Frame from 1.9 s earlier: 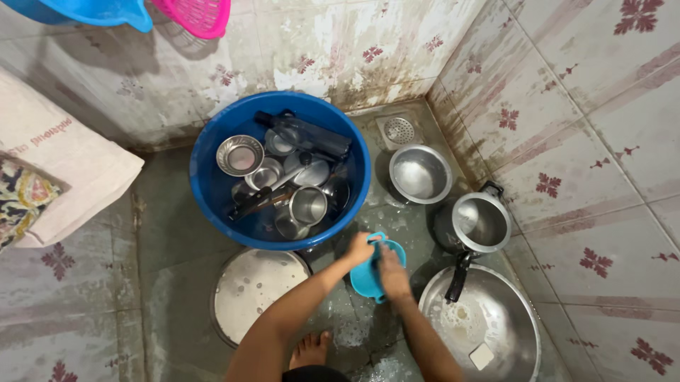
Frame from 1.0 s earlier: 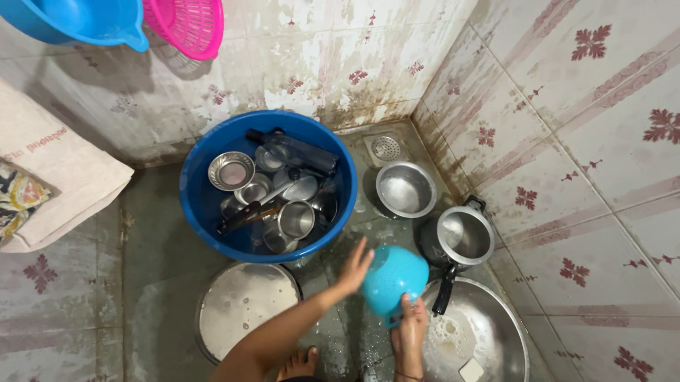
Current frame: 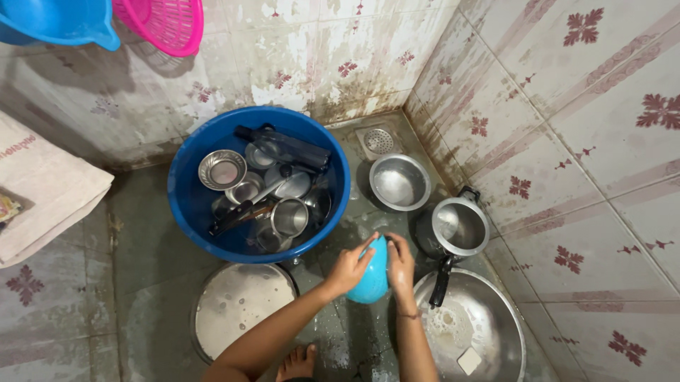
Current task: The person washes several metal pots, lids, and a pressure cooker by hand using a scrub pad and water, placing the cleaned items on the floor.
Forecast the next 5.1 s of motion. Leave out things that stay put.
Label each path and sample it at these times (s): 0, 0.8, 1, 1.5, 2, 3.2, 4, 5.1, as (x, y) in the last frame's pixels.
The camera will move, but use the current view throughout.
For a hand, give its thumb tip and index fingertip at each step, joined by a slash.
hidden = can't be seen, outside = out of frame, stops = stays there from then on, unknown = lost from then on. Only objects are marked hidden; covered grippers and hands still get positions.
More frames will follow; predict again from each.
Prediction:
turquoise plastic colander: (370, 273) (375, 246) (374, 248) (371, 266) (365, 267) (367, 280) (356, 246) (251, 178)
dark scrub pad: hidden hidden hidden (403, 277) hidden hidden (400, 297) (425, 312)
left hand: (370, 253)/(373, 240) (351, 231)/(362, 236) (359, 241)/(367, 243) (365, 302)/(367, 298) (342, 261)/(346, 235) (349, 273)/(365, 249) (324, 248)/(320, 231) (284, 231)/(277, 233)
right hand: (390, 241)/(387, 232) (357, 276)/(353, 259) (399, 232)/(397, 221) (422, 272)/(413, 266) (338, 258)/(332, 257) (374, 279)/(374, 274) (409, 299)/(406, 291) (393, 267)/(403, 254)

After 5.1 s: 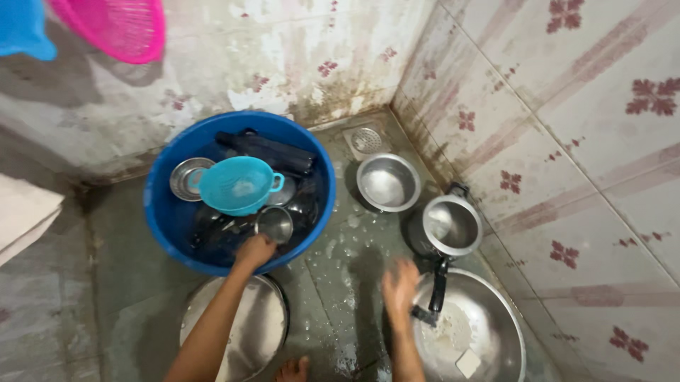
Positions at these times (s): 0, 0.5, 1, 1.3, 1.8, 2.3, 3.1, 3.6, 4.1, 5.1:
small rimmed metal pot: (388, 183) (374, 217) (373, 265) (373, 265) (373, 265) (373, 265) (369, 265) (361, 281) (352, 284) (345, 285)
white soap bar: (469, 363) (469, 363) (437, 376) outside (368, 276) (396, 308) (458, 376) stops
left hand: (275, 242)/(268, 244) (268, 248)/(259, 249) (264, 253)/(253, 253) (247, 242)/(239, 242) (356, 248)/(366, 253) (348, 232)/(363, 236) (345, 254)/(335, 227) (368, 261)/(386, 248) (367, 261)/(379, 253) (370, 261)/(380, 255)
right hand: (389, 272)/(398, 258) (364, 247)/(364, 239) (457, 349)/(477, 353) (417, 352)/(420, 341) (366, 261)/(367, 250) (364, 241)/(359, 231) (429, 321)/(417, 323) (370, 289)/(373, 270) (365, 286)/(368, 266) (363, 284)/(362, 262)

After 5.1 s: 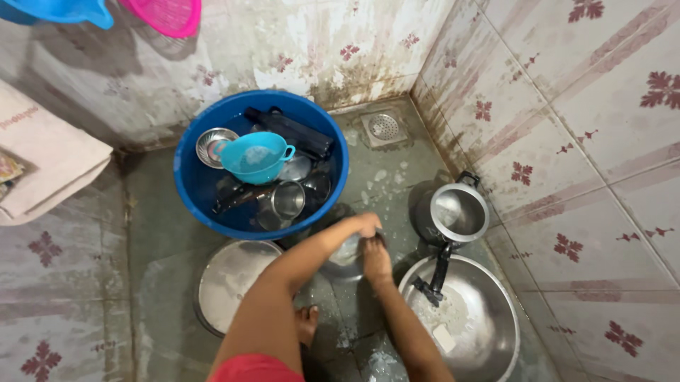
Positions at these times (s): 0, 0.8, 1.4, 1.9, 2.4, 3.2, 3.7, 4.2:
small rimmed metal pot: (346, 251) (360, 241) (354, 240) (355, 245) (360, 248) (352, 250) (348, 249) (346, 249)
left hand: (372, 234)/(383, 230) (354, 222)/(370, 215) (343, 222)/(360, 211) (344, 224)/(363, 216) (359, 230)/(373, 222) (355, 228)/(367, 221) (345, 227)/(364, 221) (346, 226)/(362, 220)
right hand: (364, 254)/(365, 234) (328, 246)/(328, 234) (333, 246)/(337, 226) (328, 230)/(334, 213) (349, 244)/(351, 241) (327, 242)/(324, 234) (328, 241)/(332, 239) (328, 233)/(328, 227)

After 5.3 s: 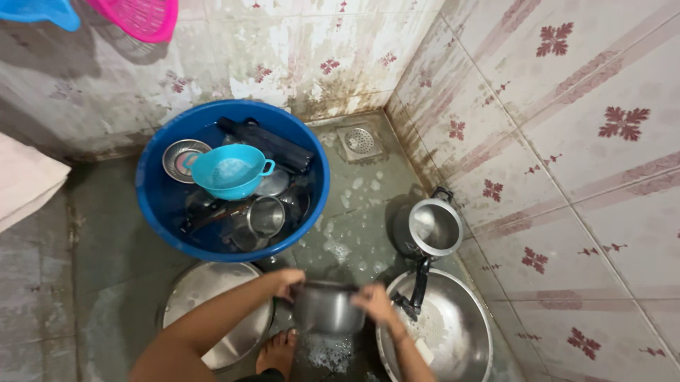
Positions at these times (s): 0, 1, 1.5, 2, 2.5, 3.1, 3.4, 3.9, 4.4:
small rimmed metal pot: (328, 308) (337, 282) (341, 280) (341, 280) (341, 280) (341, 280) (341, 280) (343, 280) (344, 289)
white soap bar: (424, 351) (424, 351) (421, 357) (367, 328) (362, 317) (354, 303) (350, 295) (352, 279) (419, 375)
left hand: (306, 276)/(313, 277) (265, 235)/(263, 235) (253, 232)/(251, 232) (319, 261)/(327, 269) (347, 259)/(357, 264) (349, 285)/(353, 281) (280, 229)/(280, 230) (331, 259)/(327, 239) (333, 268)/(345, 250)
right hand: (350, 302)/(354, 300) (329, 321)/(333, 308) (409, 344)/(427, 335) (378, 323)/(379, 308) (367, 275)/(360, 252) (370, 264)/(370, 257) (347, 271)/(346, 262) (345, 265)/(342, 260) (338, 297)/(338, 293)

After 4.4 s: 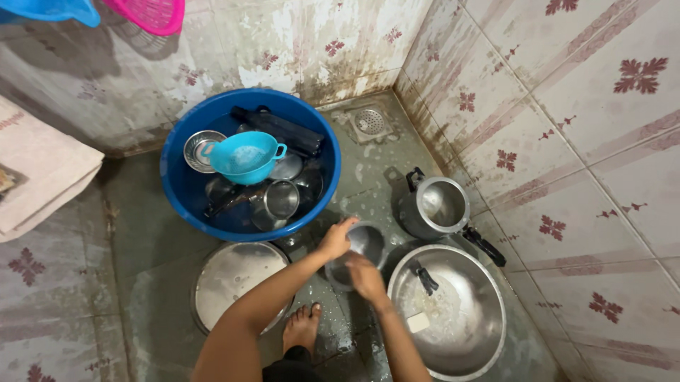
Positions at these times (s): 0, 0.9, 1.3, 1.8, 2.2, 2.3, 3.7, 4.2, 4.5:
small rimmed metal pot: (356, 256) (355, 253) (340, 260) (342, 255) (351, 246) (349, 244) (339, 252) (348, 248) (337, 254)
left hand: (345, 237)/(355, 220) (347, 244)/(365, 233) (363, 241)/(373, 230) (348, 235)/(367, 227) (337, 228)/(352, 216) (336, 225)/(352, 212) (345, 223)/(355, 220) (362, 229)/(372, 220) (363, 237)/(372, 232)
right hand: (351, 263)/(351, 261) (318, 259)/(319, 247) (349, 261)/(350, 243) (358, 254)/(356, 233) (328, 236)/(336, 219) (350, 234)/(363, 222) (333, 230)/(340, 212) (344, 260)/(346, 247) (323, 280)/(324, 266)

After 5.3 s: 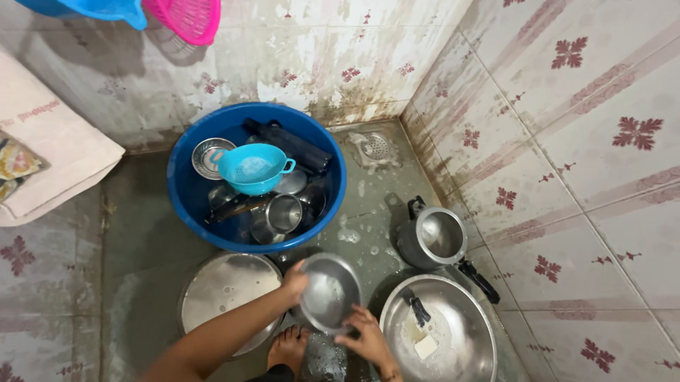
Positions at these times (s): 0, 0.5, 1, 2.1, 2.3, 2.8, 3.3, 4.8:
small rimmed metal pot: (326, 293) (368, 243) (351, 277) stops
white soap bar: (426, 347) (426, 347) (426, 347) (393, 330) (394, 329) (344, 290) hidden hidden
left hand: (309, 280)/(310, 257) (342, 215)/(334, 221) (348, 256)/(357, 242) (348, 271)/(365, 254) (352, 274)/(366, 254) (354, 270)/(368, 256) (353, 267)/(370, 257) (363, 266)/(376, 259)
right hand: (338, 331)/(343, 322) (389, 230)/(388, 243) (340, 306)/(353, 308) (393, 320)/(404, 320) (389, 320)/(392, 315) (415, 308)/(417, 310) (314, 288)/(317, 276) (325, 293)/(329, 286)

